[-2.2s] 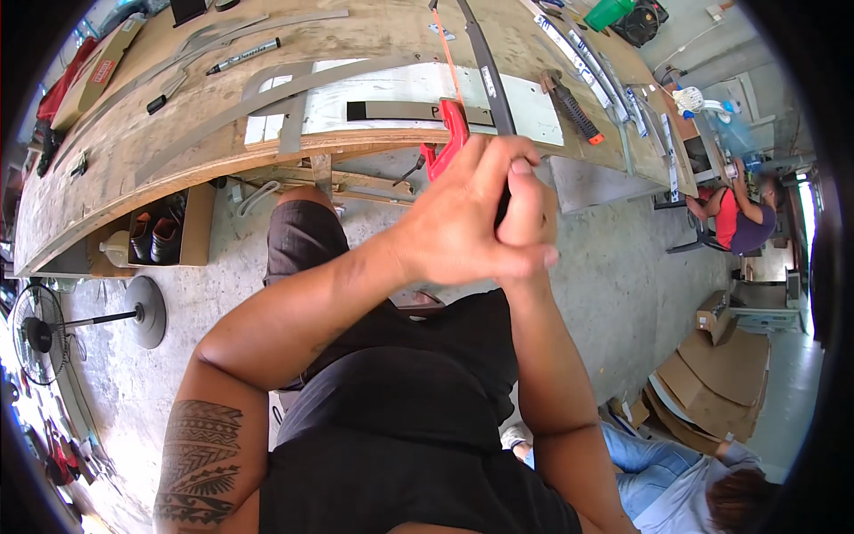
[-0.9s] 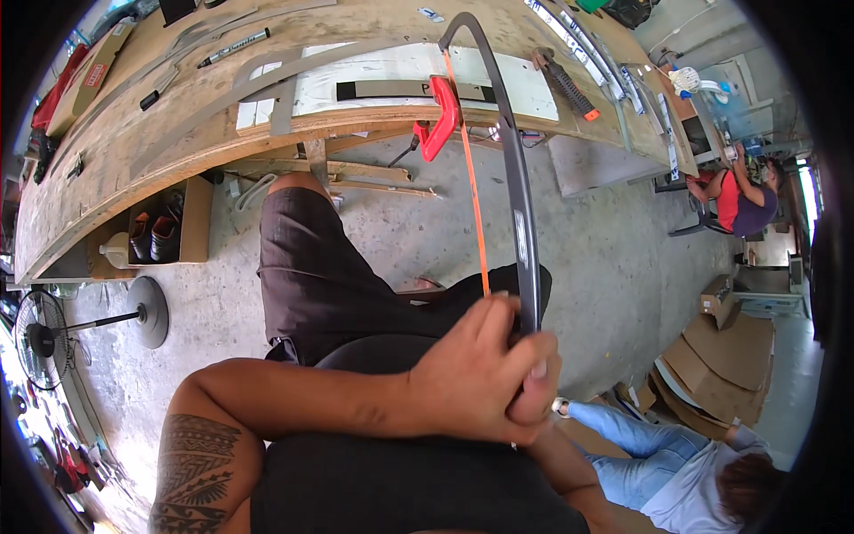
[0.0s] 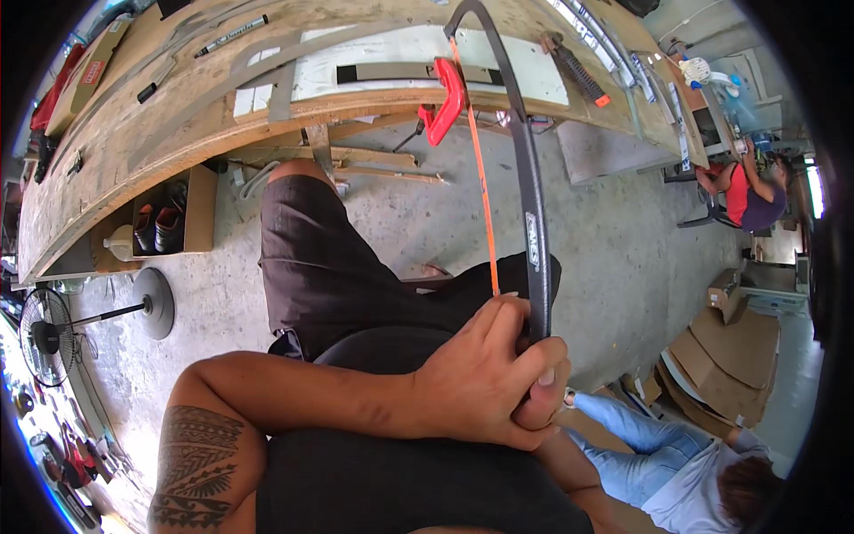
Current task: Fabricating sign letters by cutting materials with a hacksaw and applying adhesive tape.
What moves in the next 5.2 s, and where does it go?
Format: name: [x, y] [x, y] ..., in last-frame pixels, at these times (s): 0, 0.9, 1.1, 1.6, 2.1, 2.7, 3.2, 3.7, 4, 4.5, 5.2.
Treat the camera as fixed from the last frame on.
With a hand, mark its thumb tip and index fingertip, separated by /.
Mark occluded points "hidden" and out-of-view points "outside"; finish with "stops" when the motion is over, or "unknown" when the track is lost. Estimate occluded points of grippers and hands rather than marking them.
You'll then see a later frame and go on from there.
hacksaw with orange blade: [524, 154] [522, 154] [519, 110] [511, 90] [511, 70] [527, 163] [484, 34] [536, 163] [496, 64] [513, 127] [475, 28]
left hand: [545, 402]/[558, 326] [545, 391]/[559, 315] [554, 325]/[562, 233] [557, 295]/[555, 206] [563, 251]/[550, 158] [554, 396]/[563, 323] [554, 185]/[527, 101] [556, 397]/[569, 318] [558, 242]/[544, 151] [557, 342]/[559, 259] [548, 178]/[522, 98]
right hand: [533, 281]/[513, 268] [530, 320]/[508, 310] [535, 246]/[507, 245] [526, 269]/[521, 241] [528, 176]/[511, 180] [535, 346]/[516, 332] [490, 120]/[488, 130] [522, 323]/[517, 303] [511, 173]/[501, 177] [512, 290]/[513, 276] [502, 117]/[487, 127]

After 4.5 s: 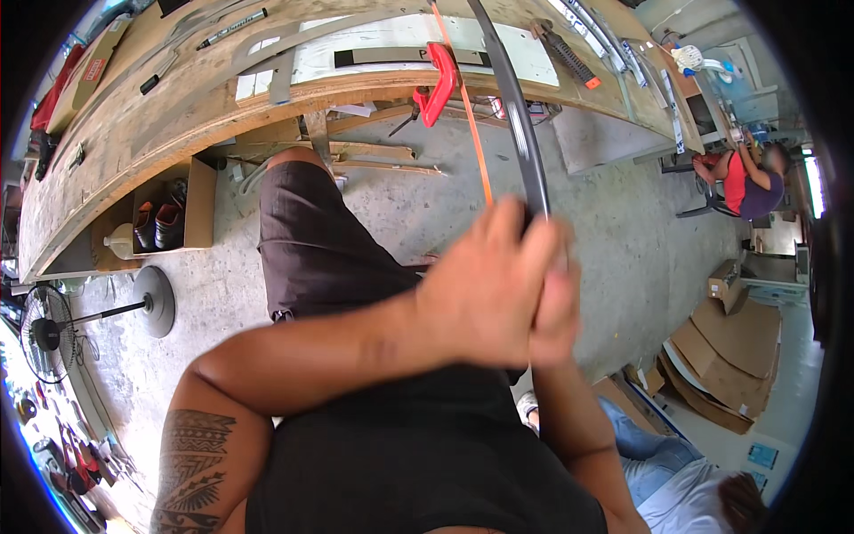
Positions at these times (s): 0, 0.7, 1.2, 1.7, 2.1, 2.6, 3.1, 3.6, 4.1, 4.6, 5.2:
hacksaw with orange blade: [515, 107] [478, 17] [520, 117] [481, 20] [532, 136] outside [507, 14] [490, 12] stops
red C-clamp: [442, 83] [442, 83] [442, 83] [442, 83] [442, 83] [442, 83] [442, 83] [461, 101] [448, 82] [449, 78] [441, 89]
left hand: [564, 316]/[563, 230] [550, 153]/[523, 79] [563, 337]/[563, 260] [556, 164]/[535, 93] [564, 358]/[572, 285] [497, 141]/[458, 37] [298, 255]/[278, 230] [454, 174]/[431, 114] [460, 132]/[428, 107] [443, 119]/[419, 102] [436, 120]/[416, 106]
right hand: [517, 265]/[518, 254] [504, 95]/[491, 107] [531, 255]/[522, 252] [514, 125]/[509, 130] [529, 270]/[522, 267] [523, 43]/[511, 65] [575, 51]/[588, 41] [433, 156]/[431, 140] [405, 109]/[384, 114] [437, 114]/[417, 106] [410, 116]/[399, 108]

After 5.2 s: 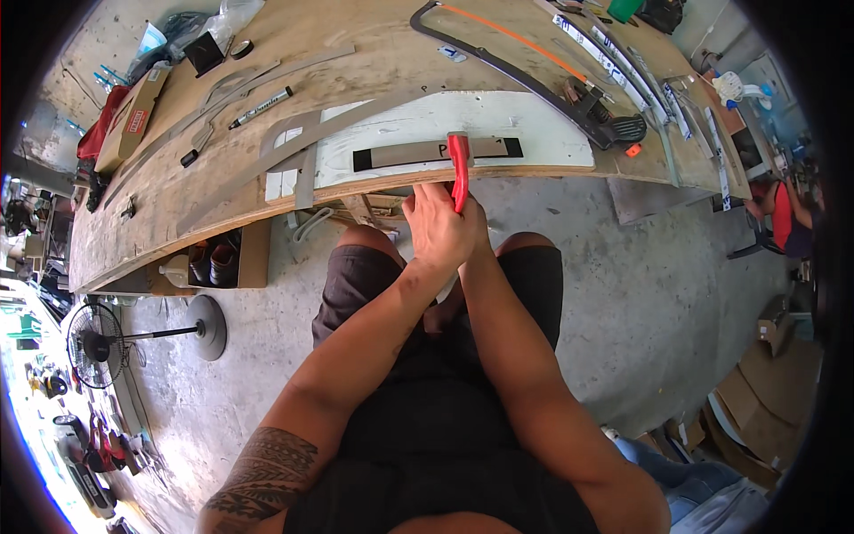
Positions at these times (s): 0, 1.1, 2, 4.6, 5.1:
red C-clamp: [460, 174] [462, 174] [509, 217] [545, 67] [545, 67]
short metal strip marked P: [434, 151] [434, 151] [470, 146] hidden [250, 98]
left hand: [462, 198]/[443, 183] [466, 204]/[442, 191] [453, 142]/[447, 121] [227, 156]/[226, 138] [229, 135]/[218, 107]
right hand: [443, 185]/[431, 176] [477, 204]/[484, 190] [494, 226]/[497, 227] [680, 79]/[686, 27] [590, 212]/[610, 162]

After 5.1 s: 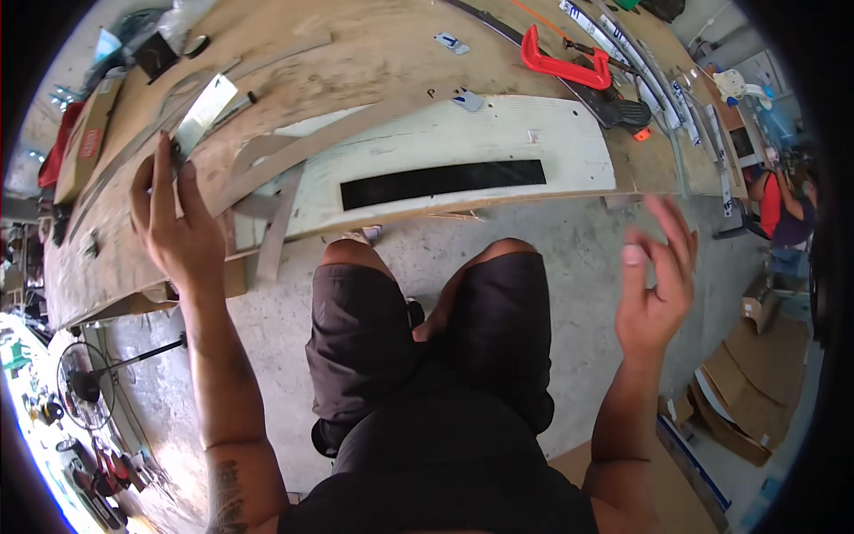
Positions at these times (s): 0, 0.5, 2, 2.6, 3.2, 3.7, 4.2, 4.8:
short metal strip marked P: [203, 113] [478, 251] [453, 399] [454, 350] [460, 339] [473, 328] [462, 295] [453, 302]
left hand: [182, 165]/[164, 133] [409, 293]/[412, 257] [435, 398]/[425, 391] [440, 368]/[430, 359] [434, 362]/[430, 347] [458, 353]/[447, 333] [435, 334]/[425, 310] [445, 348]/[433, 305]
right hand: [612, 249]/[642, 199] [550, 277]/[568, 199] [486, 390]/[479, 383] [491, 328]/[494, 325] [480, 320]/[490, 322] [493, 308]/[498, 311] [514, 307]/[537, 280] [474, 297]/[482, 298]

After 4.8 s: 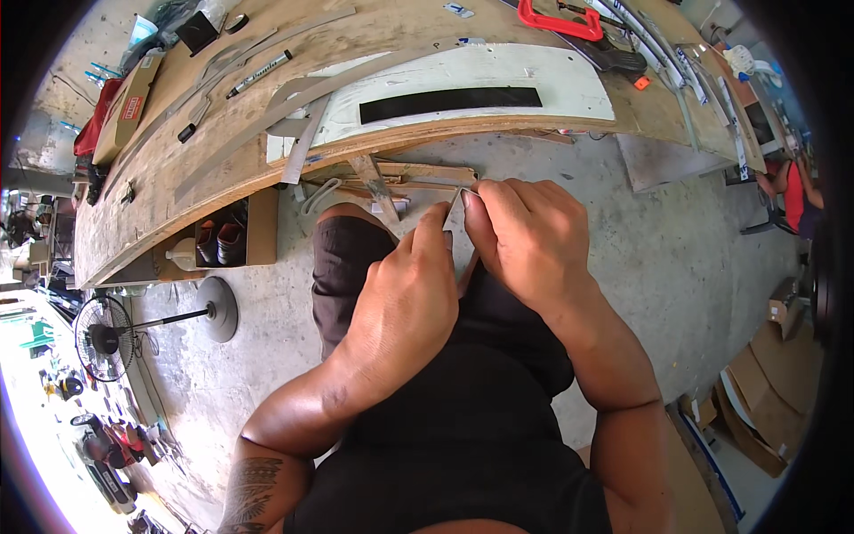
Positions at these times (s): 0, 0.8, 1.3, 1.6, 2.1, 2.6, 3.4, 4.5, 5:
short metal strip marked P: [456, 200] [469, 195] [454, 181] [487, 193] [546, 237] [527, 239] [540, 221] [440, 191] [437, 191]
long metal strip marked P: [300, 100] [300, 100] [300, 100] [300, 100] [303, 100] [297, 64] [267, 87] stops
metal letter P: [300, 124] [300, 124] [300, 124] [300, 124] [300, 124] [300, 124] [270, 47] [447, 121] [442, 120]
left hand: [450, 252]/[439, 209] [451, 249]/[448, 207] [436, 231]/[431, 187] [467, 243]/[458, 176] [246, 146]/[243, 114] [288, 86]/[294, 63] [235, 52]/[250, 40] [433, 197]/[428, 134] [437, 201]/[426, 131]
right hand: [477, 199]/[484, 196] [491, 194]/[480, 175] [515, 182]/[520, 159] [486, 234]/[478, 234] [549, 232]/[535, 230] [515, 252]/[512, 248] [538, 242]/[544, 229] [477, 199]/[475, 188] [475, 202]/[472, 192]

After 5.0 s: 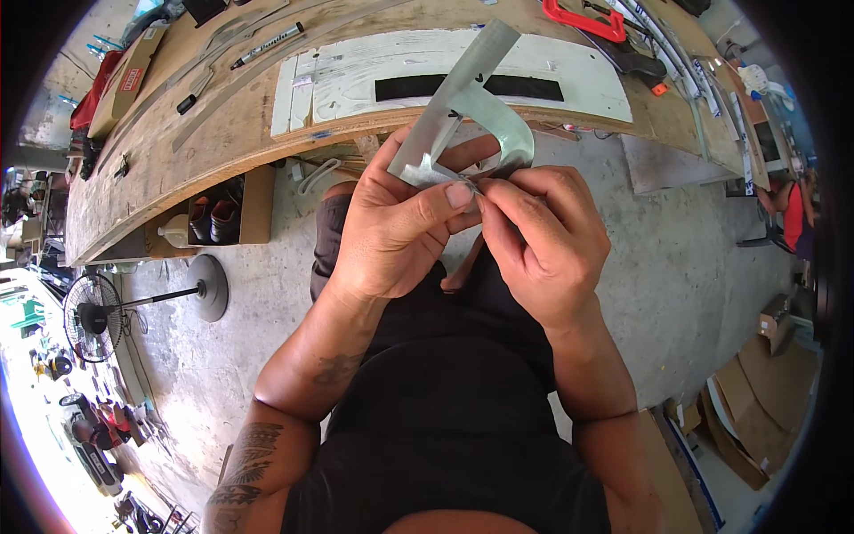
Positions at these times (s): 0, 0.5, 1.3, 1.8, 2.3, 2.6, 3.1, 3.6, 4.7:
short metal strip marked P: [456, 178] [458, 177] [453, 187] [453, 186] [452, 186] [455, 193] [449, 196] [446, 200] [473, 215]
metal letter P: [466, 104] [467, 102] [468, 104] [469, 102] [465, 101] [465, 100] [459, 109] [454, 112] [480, 133]
left hand: [457, 188]/[449, 114] [457, 188]/[450, 111] [453, 204]/[438, 106] [452, 203]/[435, 107] [450, 198]/[436, 107] [423, 174]/[434, 108] [408, 166]/[432, 114] [396, 167]/[424, 118] [448, 219]/[439, 147]
right hand: [493, 193]/[493, 181] [496, 193]/[498, 185] [495, 209]/[496, 195] [490, 216]/[494, 197] [493, 206]/[492, 191] [493, 207]/[492, 193] [486, 214]/[484, 200] [482, 220]/[486, 205] [525, 183]/[537, 154]

